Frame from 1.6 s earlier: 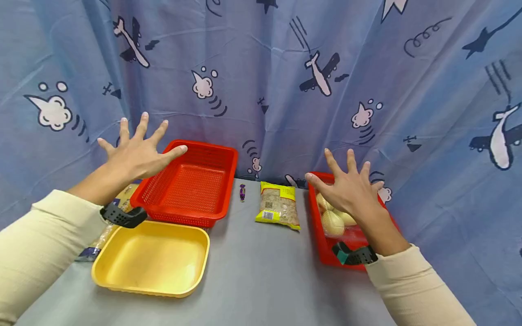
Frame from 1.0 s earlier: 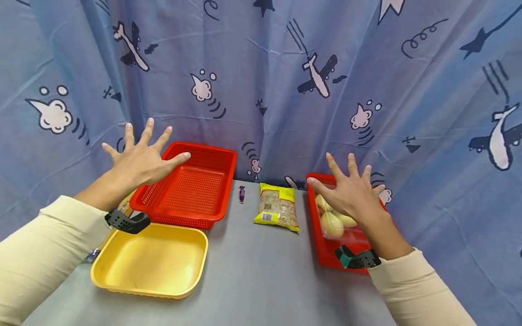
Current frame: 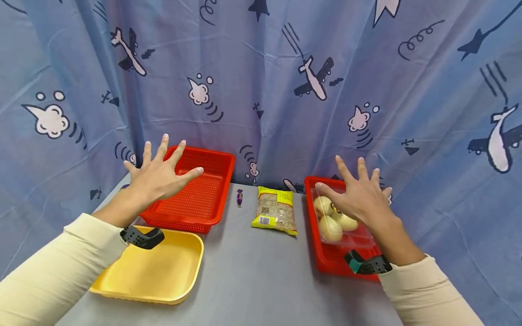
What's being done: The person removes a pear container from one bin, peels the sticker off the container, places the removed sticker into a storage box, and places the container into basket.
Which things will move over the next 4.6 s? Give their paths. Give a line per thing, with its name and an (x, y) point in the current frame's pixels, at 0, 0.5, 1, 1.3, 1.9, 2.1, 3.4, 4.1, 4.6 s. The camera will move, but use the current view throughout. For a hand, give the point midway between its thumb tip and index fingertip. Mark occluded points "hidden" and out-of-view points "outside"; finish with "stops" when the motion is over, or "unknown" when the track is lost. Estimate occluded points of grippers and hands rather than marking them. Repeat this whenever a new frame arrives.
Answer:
left hand: (201, 154) (226, 161) (246, 168) (258, 173) (283, 185) unknown

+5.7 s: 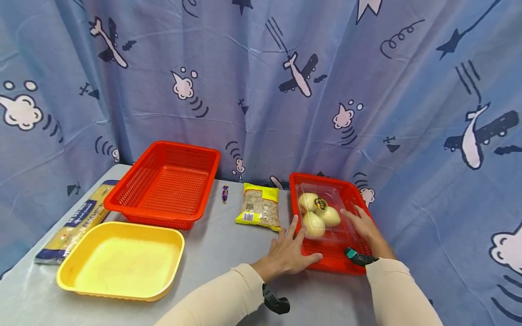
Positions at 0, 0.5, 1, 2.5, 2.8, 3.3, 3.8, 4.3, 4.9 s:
clear plastic container of pears: (323, 215) (323, 215) hidden (341, 211) (345, 208) (348, 202) (349, 191) (343, 187) (329, 183)
round black and yellow sticker: (321, 204) (320, 204) hidden (339, 199) (344, 194) (346, 186) (348, 175) (342, 171) (327, 164)
right hand: (357, 207) (349, 218) unknown

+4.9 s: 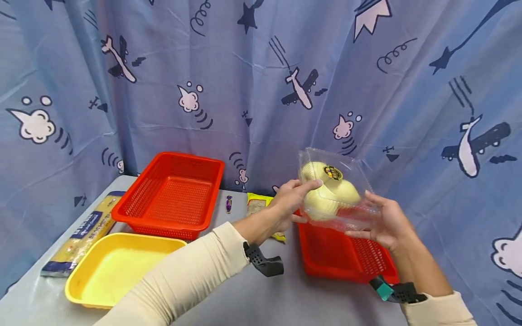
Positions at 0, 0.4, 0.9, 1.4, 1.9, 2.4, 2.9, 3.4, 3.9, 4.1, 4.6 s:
clear plastic container of pears: (335, 190) (324, 189) (312, 186) (293, 184) (271, 190) (260, 200) (252, 220) (247, 237) (245, 250) (245, 253) (245, 256)
round black and yellow sticker: (333, 172) (321, 171) (309, 167) (291, 165) (270, 173) (260, 183) (251, 203) (246, 222) (244, 236) (244, 239) (244, 242)
left hand: (324, 182) (314, 183) (300, 184) (278, 182) (259, 190) (248, 204) (235, 222) (230, 241) (228, 255) (229, 258) (231, 261)
right hand: (367, 193) (355, 192) (341, 191) (322, 191) (308, 204) (297, 217) (287, 235) (280, 252) (277, 265) stops

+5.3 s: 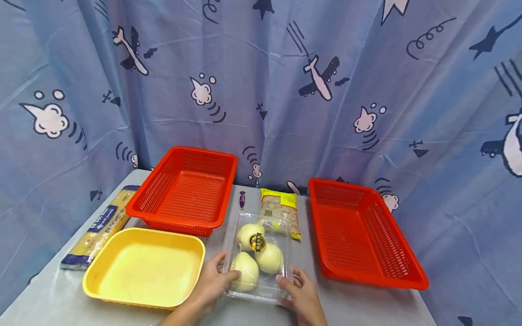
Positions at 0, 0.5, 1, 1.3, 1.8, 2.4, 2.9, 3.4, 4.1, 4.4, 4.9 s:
right hand: (290, 270) (292, 270) (303, 256) (301, 244) (289, 225) (274, 224) (268, 227) (263, 232) stops

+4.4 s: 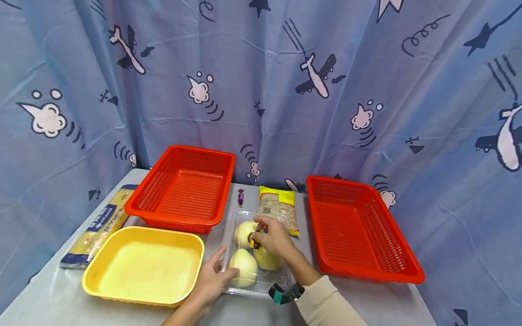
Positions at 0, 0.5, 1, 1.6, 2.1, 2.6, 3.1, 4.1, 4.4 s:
left hand: (241, 257) (241, 256) (241, 256) (241, 257) (241, 257) (239, 256) (224, 247) (171, 235) (157, 234)
right hand: (261, 226) (261, 229) (263, 233) (267, 232) (273, 234) stops

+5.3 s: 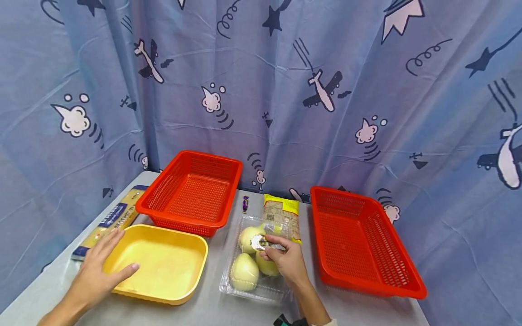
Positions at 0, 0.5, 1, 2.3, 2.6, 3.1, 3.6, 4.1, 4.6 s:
round black and yellow sticker: (259, 242) (260, 242) (266, 240) (260, 221) (248, 215) (219, 210) (193, 216) (173, 230) (167, 239)
left hand: (140, 244) (140, 254) (138, 261) (132, 264) stops
right hand: (274, 242) (275, 243) (281, 241) (276, 223) (262, 217) (233, 212) (207, 217) (187, 229) (180, 238)

